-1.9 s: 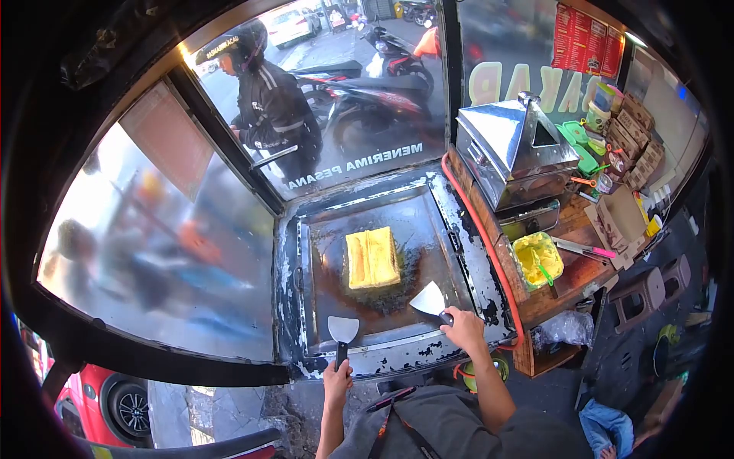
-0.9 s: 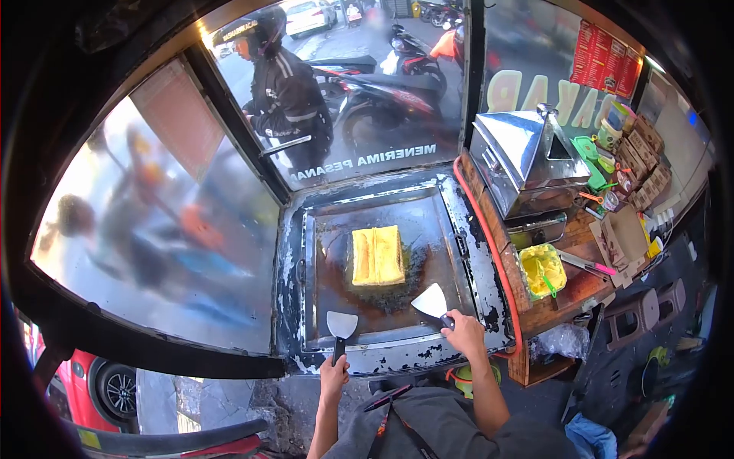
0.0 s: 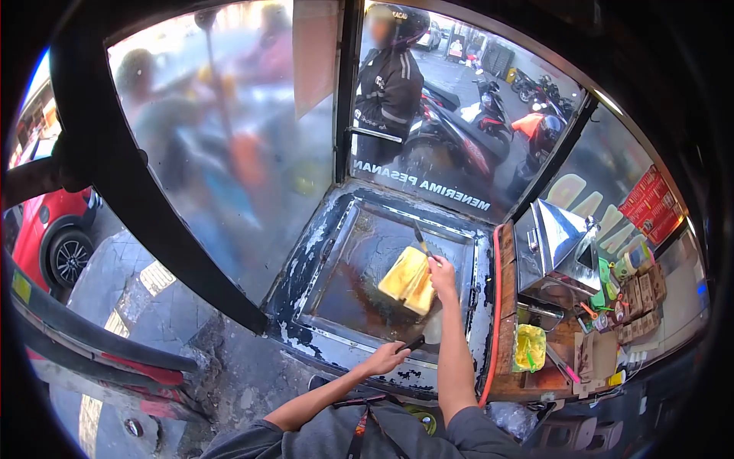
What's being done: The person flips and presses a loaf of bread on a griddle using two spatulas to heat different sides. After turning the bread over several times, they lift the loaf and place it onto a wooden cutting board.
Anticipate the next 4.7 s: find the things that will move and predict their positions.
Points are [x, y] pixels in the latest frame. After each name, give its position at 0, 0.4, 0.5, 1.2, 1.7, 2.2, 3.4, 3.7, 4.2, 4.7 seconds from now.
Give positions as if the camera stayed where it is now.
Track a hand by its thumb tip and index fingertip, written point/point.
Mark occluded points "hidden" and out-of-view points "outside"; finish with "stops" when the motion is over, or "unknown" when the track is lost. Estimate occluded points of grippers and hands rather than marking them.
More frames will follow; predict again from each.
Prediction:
yellow buttered bread loaf: [409, 280] [405, 279] [394, 278] stops
black-handled spatula with rounded blade: [425, 335] [350, 297] [352, 291] [362, 297] [357, 300] stops
dark-handled spatula with triangular blade: [422, 243] [436, 302] [429, 307] [431, 318] [425, 331] [426, 329] stops
left hand: [407, 350]/[401, 353] [345, 317]/[340, 322] [347, 314]/[341, 318] [352, 317]/[345, 318] [348, 323]/[343, 330] stops
right hand: [430, 260]/[431, 258] [442, 318]/[440, 316] [439, 321]/[436, 319] [434, 338]/[435, 333] [426, 346]/[429, 340] [427, 346]/[430, 340] stops

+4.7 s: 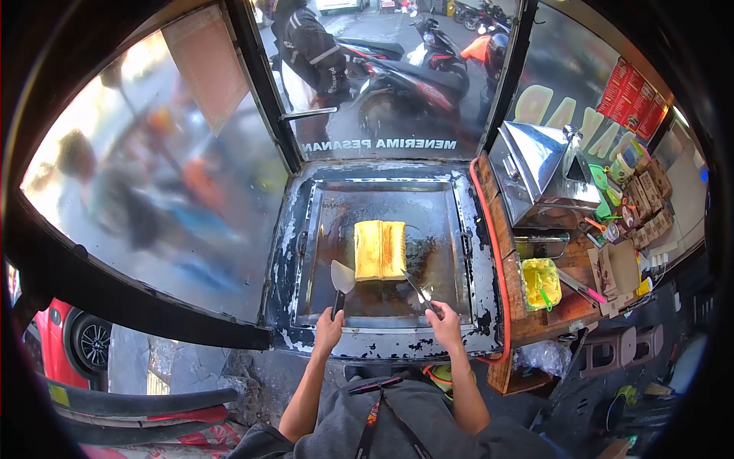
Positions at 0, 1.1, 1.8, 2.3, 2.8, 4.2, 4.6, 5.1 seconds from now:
yellow buttered bread loaf: [380, 250] [380, 250] [380, 250] [380, 250] [380, 250] [371, 250] [406, 260] [377, 274]
black-handled spatula with rounded blade: [342, 287] [304, 318] [325, 303] [329, 305] [325, 308] [335, 253] [408, 315] [362, 274]
dark-handled spatula with triangular blade: [417, 290] [415, 216] [431, 297] [441, 282] [432, 288] [421, 275] [461, 286] [438, 303]
left hand: [340, 311]/[339, 317] [313, 348]/[318, 354] [326, 334]/[330, 340] [328, 335]/[330, 342] [325, 333]/[327, 341] [324, 274]/[319, 275] [380, 332]/[376, 337] [353, 293]/[344, 291]
right hand: [429, 311]/[434, 302] [427, 201]/[427, 199] [443, 308]/[447, 304] [448, 294]/[453, 287] [441, 304]/[444, 294] [438, 294]/[438, 280] [466, 302]/[467, 298] [449, 321]/[451, 309]

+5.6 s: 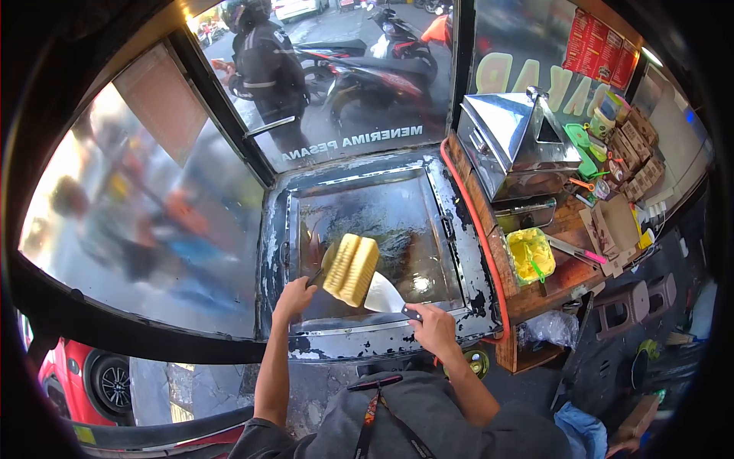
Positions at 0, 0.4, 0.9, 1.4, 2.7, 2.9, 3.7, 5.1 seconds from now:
yellow buttered bread loaf: [351, 270] [375, 267] [358, 233] stops
black-handled spatula with rounded blade: [323, 266] [350, 294] [329, 317] [304, 337] [320, 311] stops
dark-handled spatula with triangular blade: [393, 302] [408, 316] [388, 294] [339, 238] [406, 302] stops
left hand: [317, 287]/[309, 287] [338, 316]/[333, 322] [319, 344]/[320, 354] [298, 366]/[302, 375] [325, 355]/[313, 343] [336, 366]/[324, 359] [424, 422]/[423, 420] [472, 456]/[477, 458]
right hand: [412, 321]/[411, 306] [419, 330]/[424, 317] [392, 306]/[395, 294] [329, 253]/[331, 247] [428, 350]/[433, 341] [466, 366]/[470, 359] [519, 449]/[517, 450] [546, 386]/[545, 383]

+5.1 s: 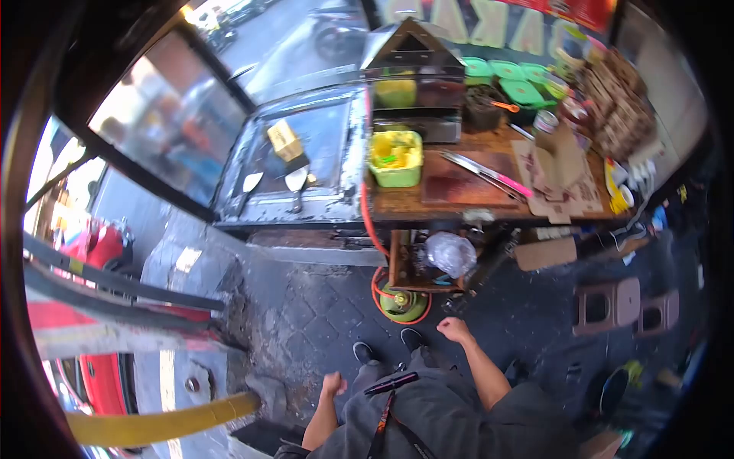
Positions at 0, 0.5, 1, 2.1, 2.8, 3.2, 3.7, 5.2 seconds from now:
black-handled spatula with rounded blade: [248, 189] [248, 189] [248, 189] [248, 189] [235, 189] [223, 189] [218, 196] [254, 158]
dark-handled spatula with triangular blade: [297, 187] [297, 187] [297, 187] [297, 189] [253, 177] [268, 179] [265, 151] [295, 168]
left hand: [338, 373]/[344, 379] [323, 398]/[326, 405] [251, 325]/[253, 327] [232, 210]/[225, 201] [214, 200]/[217, 195] [208, 201]/[210, 199] [202, 209]/[205, 208] [242, 165]/[243, 165]
right hand: [437, 328]/[440, 327] [413, 336]/[417, 338] [334, 312]/[340, 310] [285, 206]/[293, 193] [253, 184]/[251, 172] [258, 181]/[262, 174] [252, 149]/[256, 147] [281, 168]/[287, 170]

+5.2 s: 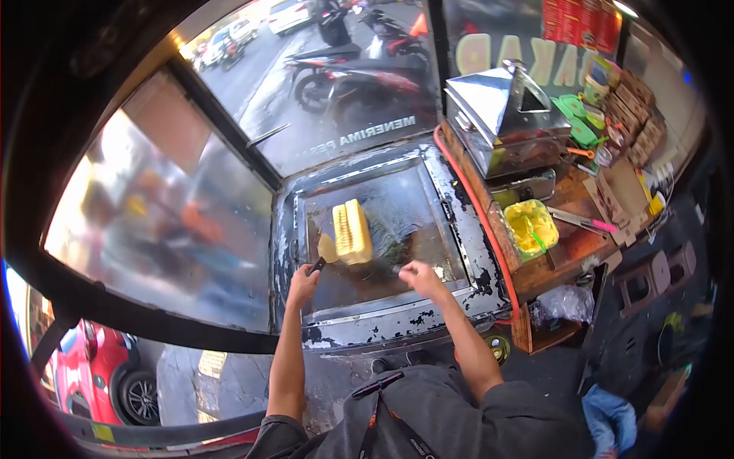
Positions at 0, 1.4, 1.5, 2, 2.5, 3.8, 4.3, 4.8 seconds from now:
yellow buttered bread loaf: [352, 232] [375, 231] [376, 229] [352, 219] stops
black-handled spatula with rounded blade: [323, 256] [364, 306] [355, 312] [305, 329] [283, 339] [297, 324] [323, 325] [348, 325]
dark-handled spatula with triangular blade: [400, 264] [429, 253] [415, 257] [323, 260] [339, 259] [389, 283] [405, 269] [416, 283]
left hand: [318, 273]/[316, 271] [358, 331]/[357, 325] [350, 338]/[350, 332] [310, 355]/[309, 351] [289, 363]/[290, 359] [299, 351]/[298, 344] [325, 351]/[323, 346] [350, 350]/[346, 346]
right hand: [402, 273]/[405, 272] [445, 267]/[447, 255] [430, 271]/[432, 257] [332, 262]/[336, 254] [336, 250]/[334, 246] [397, 292]/[403, 283] [416, 288]/[419, 274] [430, 305]/[433, 289]

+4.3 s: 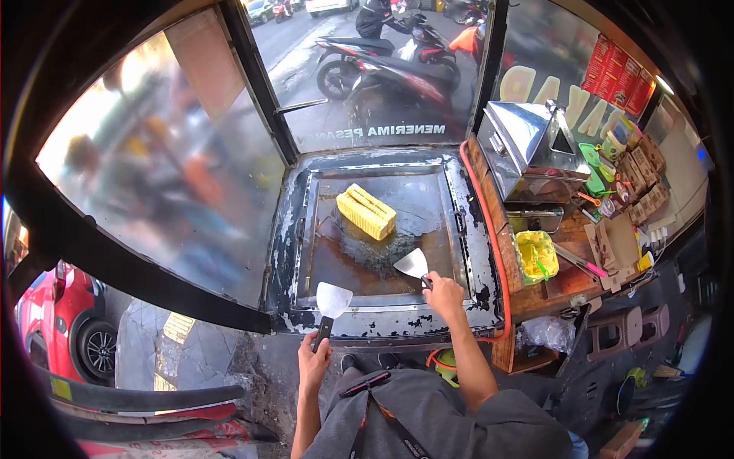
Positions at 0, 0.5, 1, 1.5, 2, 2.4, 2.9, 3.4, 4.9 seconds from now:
yellow buttered bread loaf: [366, 211] [366, 211] [366, 211] [377, 227] [390, 231] [377, 217] stops
black-handled spatula with rounded blade: [329, 312] [354, 316] [350, 261] [373, 266] [374, 312] [353, 323] [328, 334] [301, 349] [342, 320]
dark-handled spatula with triangular blade: [417, 270] [426, 286] [423, 226] [410, 253] [439, 271] [407, 270] [324, 215] [372, 269] [434, 253]
left hand: [327, 339]/[323, 333] [352, 342]/[347, 337] [349, 279]/[344, 277] [378, 281]/[368, 277] [371, 337]/[365, 331] [352, 350]/[346, 344] [334, 364]/[329, 359] [312, 377]/[308, 372] [341, 346]/[337, 341]
right hand: [425, 291]/[430, 278] [436, 310]/[441, 295] [430, 238]/[432, 236] [423, 268]/[423, 265] [451, 290]/[455, 276] [421, 282]/[424, 270] [335, 217]/[338, 211] [376, 258]/[376, 251] [448, 268]/[450, 260]

